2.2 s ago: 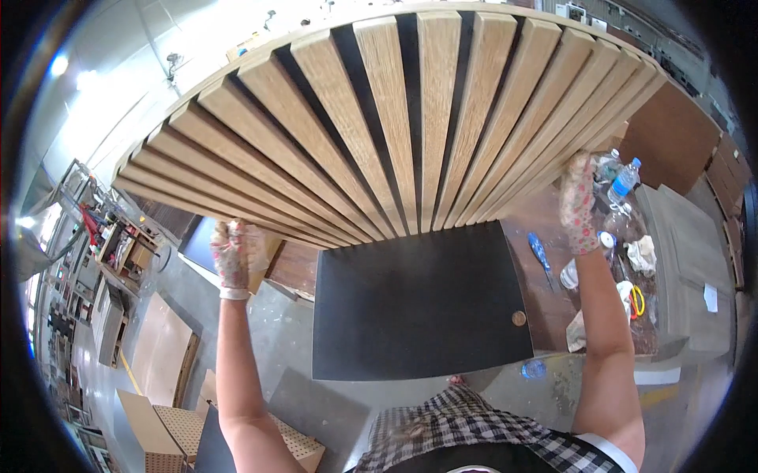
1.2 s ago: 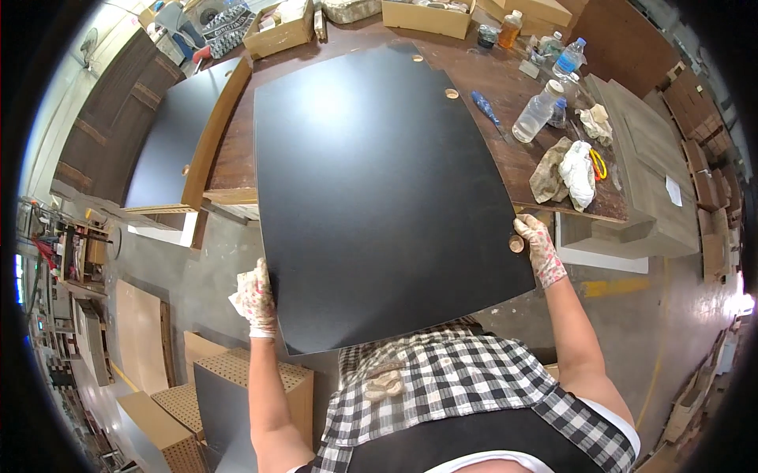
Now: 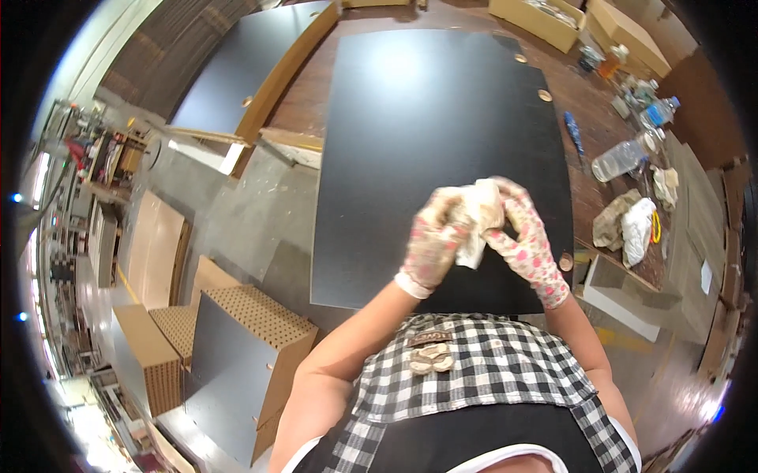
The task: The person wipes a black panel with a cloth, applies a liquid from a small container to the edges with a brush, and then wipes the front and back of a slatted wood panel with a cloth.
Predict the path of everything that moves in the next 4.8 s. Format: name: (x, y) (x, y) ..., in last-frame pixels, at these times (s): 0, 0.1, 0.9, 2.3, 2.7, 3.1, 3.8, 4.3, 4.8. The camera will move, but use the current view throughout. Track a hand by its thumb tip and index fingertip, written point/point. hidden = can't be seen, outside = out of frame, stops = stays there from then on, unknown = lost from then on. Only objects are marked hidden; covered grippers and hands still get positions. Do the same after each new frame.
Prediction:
off-white wiping cloth: (478, 216) (480, 216) (482, 105) (335, 190) (332, 72) (470, 48) (365, 239) (361, 250) (396, 279)
left hand: (457, 213)/(459, 194) (446, 223)/(447, 198) (333, 290)/(323, 277) (356, 291)/(347, 273) (361, 289)/(350, 268) (361, 281)/(351, 264) (299, 264)/(349, 260) (289, 255)/(348, 259) (340, 256)/(347, 258)
right hand: (495, 222)/(501, 194) (503, 213)/(505, 189) (494, 110)/(495, 111) (341, 161)/(347, 162) (333, 86)/(337, 88) (473, 49)/(473, 44) (361, 237)/(364, 236) (377, 249)/(355, 240) (399, 287)/(381, 272)

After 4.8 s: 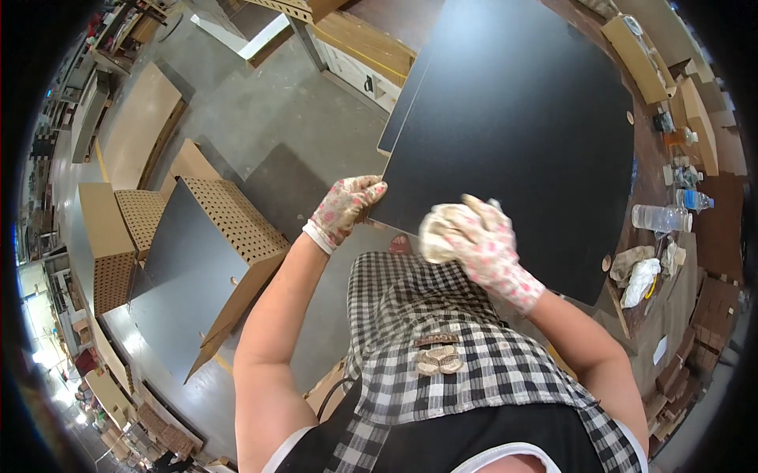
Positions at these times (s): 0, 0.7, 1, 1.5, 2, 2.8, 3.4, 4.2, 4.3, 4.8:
off-white wiping cloth: (444, 234) (399, 219) (491, 250) (482, 242) (530, 240) (602, 172) (621, 82) (578, 262) (584, 303) (596, 309)
left hand: (386, 185)/(390, 189) (380, 180)/(387, 180) (364, 173)/(365, 180) (349, 163)/(342, 181) (430, 103)/(431, 74) (478, 92)/(484, 62) (485, 95)/(493, 65) (484, 99)/(488, 69) (464, 106)/(470, 71) (379, 183)/(388, 178)
right hand: (442, 244)/(431, 221) (414, 263)/(405, 257) (488, 266)/(495, 249) (492, 258)/(497, 236) (551, 237)/(554, 237) (601, 190)/(611, 166) (614, 88)/(618, 84) (575, 275)/(587, 257) (587, 311)/(588, 301) (606, 280)/(602, 277)

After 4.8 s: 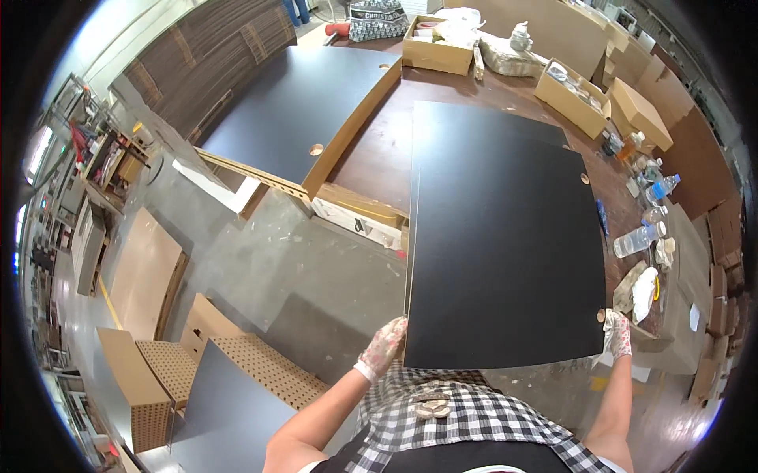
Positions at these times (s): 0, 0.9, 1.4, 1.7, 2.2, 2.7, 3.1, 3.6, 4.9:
slatted wood panel with black back: (503, 242) (470, 250) (458, 125) (355, 5) (295, 91) (295, 126) (296, 123) (294, 106) (294, 106)
off-white wiping cloth: (609, 336) (577, 343) (620, 271) (552, 76) hidden hidden hidden (370, 166) (391, 219)
left hand: (401, 331)/(405, 322) (368, 198)/(375, 208) (247, 67)/(266, 63) (153, 15)/outside (174, 93)/(176, 86) (192, 183)/(192, 183) (195, 183)/(192, 185) (178, 167)/(176, 162) (200, 129)/(201, 127)
right hand: (607, 310)/(603, 309) (572, 309)/(575, 322) (616, 233)/(626, 219) (517, 40)/(540, 43) (369, 55)/(378, 50) (381, 91)/(377, 83) (386, 97)/(383, 86) (370, 143)/(378, 151) (409, 184)/(401, 188)

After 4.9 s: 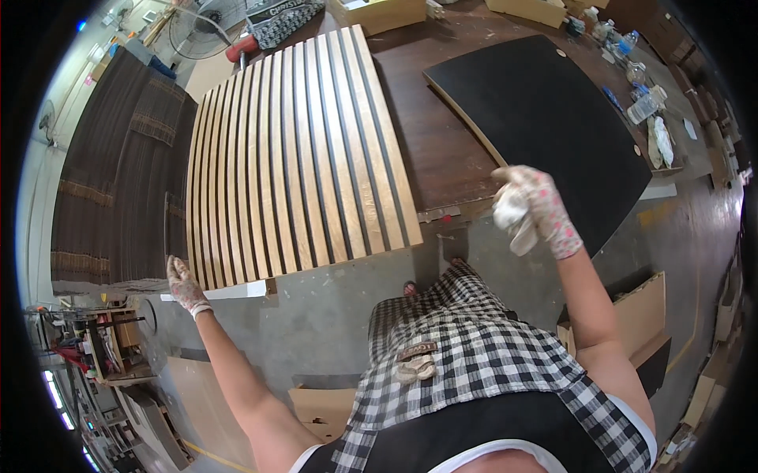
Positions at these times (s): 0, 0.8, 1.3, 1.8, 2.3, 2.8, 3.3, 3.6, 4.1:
off-white wiping cloth: (514, 216) (544, 271) (594, 169) (607, 95) (546, 34) (511, 36) (479, 36) (451, 148) (411, 98)
left hand: (175, 258)/(172, 253) (494, 228)/(468, 209) (502, 228)/(477, 205) (470, 204)/(447, 186) (471, 155)/(445, 148) (477, 162)/(451, 152) (485, 154)/(452, 150) (484, 162)/(449, 164) (484, 162)/(455, 152)
right hand: (513, 171)/(497, 177) (553, 246)/(545, 246) (606, 174)/(601, 171) (605, 106)/(601, 101) (547, 39)/(544, 37) (508, 40)/(505, 42) (470, 47)/(465, 48) (461, 153)/(454, 154) (427, 97)/(418, 93)

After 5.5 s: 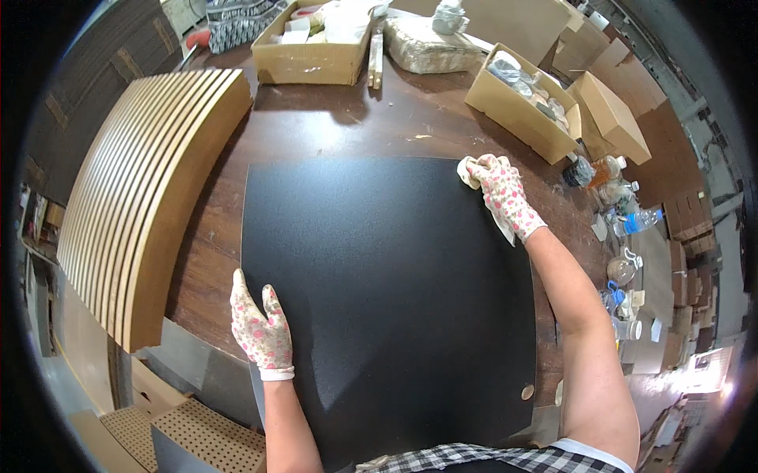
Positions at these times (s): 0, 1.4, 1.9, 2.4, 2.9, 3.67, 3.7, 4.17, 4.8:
off-white wiping cloth: (475, 173) (471, 173) (485, 192) (505, 250) (480, 340) (324, 442) (333, 438) (307, 450) (435, 421)
left hand: (265, 289)/(236, 272) (264, 286)/(239, 267) (247, 280)/(230, 265) (268, 268)/(250, 253) (221, 366)/(217, 343) (262, 423)/(279, 411) (260, 423)/(278, 411) (256, 422)/(281, 411) (292, 433)/(282, 402)
right hand: (473, 176)/(476, 166) (468, 186)/(466, 188) (489, 205)/(488, 185) (490, 272)/(489, 267) (463, 349)/(466, 333) (334, 448)/(337, 437) (355, 442)/(359, 431) (317, 462)/(301, 456) (419, 412)/(434, 403)

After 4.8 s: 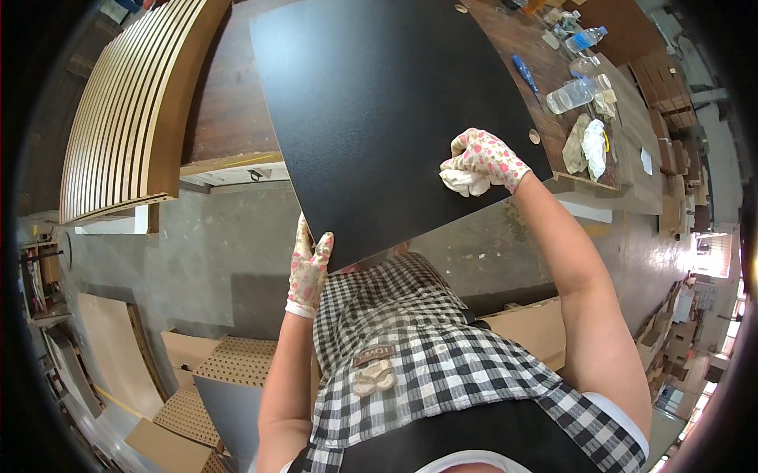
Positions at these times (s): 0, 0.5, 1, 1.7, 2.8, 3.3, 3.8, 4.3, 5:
off-white wiping cloth: (464, 179) (461, 180) (379, 237) (569, 159) (428, 0) (511, 104) (539, 180) (578, 136) (588, 115)
clear bottle with white cap: (576, 95) (576, 95) (576, 95) (576, 95) (576, 95) (576, 95) (576, 95) (576, 95) (547, 48)
left hand: (330, 233)/(312, 209) (332, 235)/(314, 208) (324, 234)/(304, 205) (299, 228)/(279, 194) (421, 113)/(416, 82) (417, 106)/(410, 79) (418, 102)/(410, 77) (528, 107)/(520, 69) (535, 72)/(521, 50)
right hand: (446, 168)/(456, 162) (444, 169)/(461, 167) (397, 223)/(396, 214) (553, 150)/(550, 150) outside (503, 119)/(502, 98) (534, 185)/(536, 168) (565, 146)/(563, 128) (591, 74)/(589, 66)

